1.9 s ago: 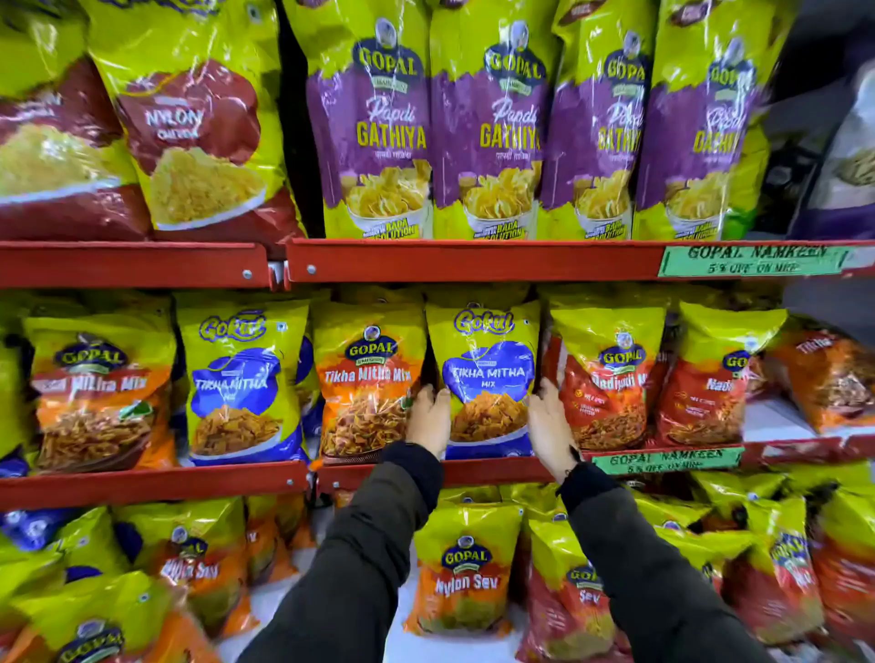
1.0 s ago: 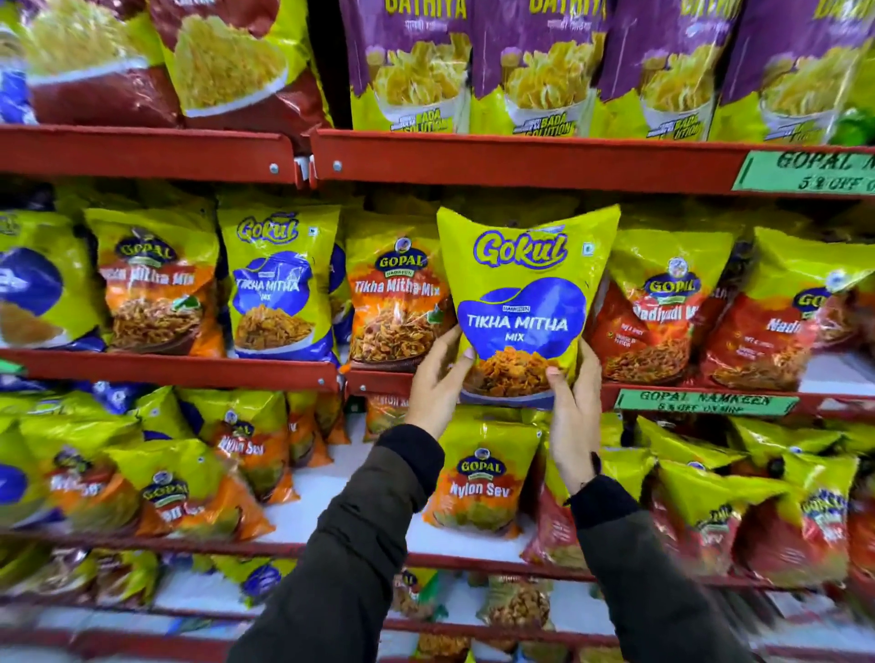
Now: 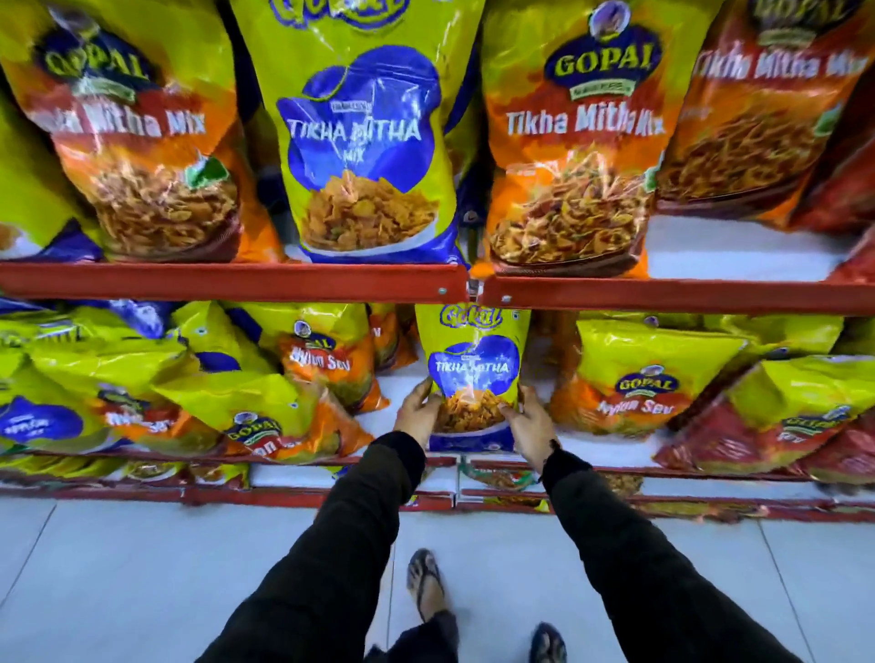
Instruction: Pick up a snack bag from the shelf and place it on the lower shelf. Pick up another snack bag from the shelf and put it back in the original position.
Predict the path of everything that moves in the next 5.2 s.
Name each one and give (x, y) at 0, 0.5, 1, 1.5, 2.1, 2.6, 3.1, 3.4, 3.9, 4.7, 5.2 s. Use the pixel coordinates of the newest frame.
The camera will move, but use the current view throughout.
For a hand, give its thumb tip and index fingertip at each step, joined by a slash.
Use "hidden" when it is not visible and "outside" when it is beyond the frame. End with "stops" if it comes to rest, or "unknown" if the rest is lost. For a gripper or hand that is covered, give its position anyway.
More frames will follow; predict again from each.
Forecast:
yellow and blue Gokul Tikha Mitha Mix bag: (472, 372) (472, 379) (460, 408) stops
yellow and orange Gopal Tikha Mitha Mix bag: (134, 130) (134, 130) (134, 130) (152, 130) (126, 129) (259, 229) (527, 374) (582, 409) (648, 381) (751, 150) (759, 141)
left hand: (439, 398)/(438, 384) (444, 409)/(436, 390) (331, 299)/(317, 237) (1, 81)/outside outside outside/(26, 99) (399, 294)/(420, 297) (496, 322)/(504, 359) (611, 280)/(638, 316) outside/(755, 42) (799, 35)/outside
right hand: (500, 409)/(504, 392) (506, 419)/(526, 399) (406, 315)/(435, 250) (177, 88)/(209, 117) (117, 55)/(135, 69) (304, 120)/(316, 122) (767, 338)/(708, 319) (850, 367)/(813, 375) outside outside outside

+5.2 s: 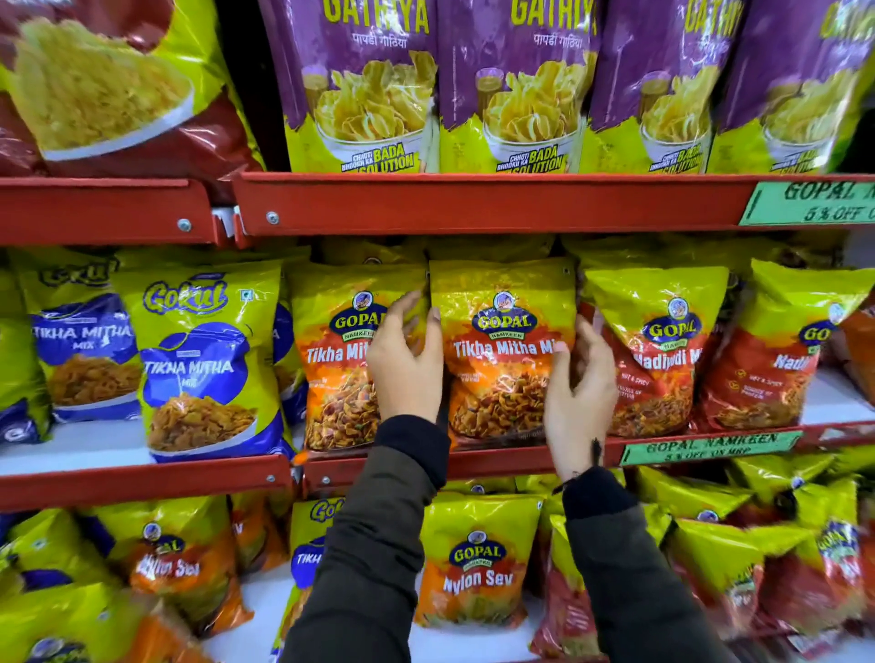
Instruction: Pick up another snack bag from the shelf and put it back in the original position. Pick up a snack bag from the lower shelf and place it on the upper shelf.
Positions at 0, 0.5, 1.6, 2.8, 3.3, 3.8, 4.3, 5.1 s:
yellow and blue Gokul Tikha Mitha Mix bag: (309, 558) (309, 558) (257, 619) outside (1, 371) outside (41, 371) (50, 370)
left hand: (435, 313)/(422, 294) (325, 498)/(331, 495) (260, 582)/(275, 584) outside/(19, 378) outside outside (2, 336)/outside (412, 349)/(411, 315)
right hand: (563, 345)/(574, 322) (404, 527)/(395, 518) (337, 617)/(345, 603) (62, 390)/(113, 363) (101, 301)/(112, 317) (5, 328)/(36, 282) (44, 335)/(84, 282) (493, 333)/(527, 314)

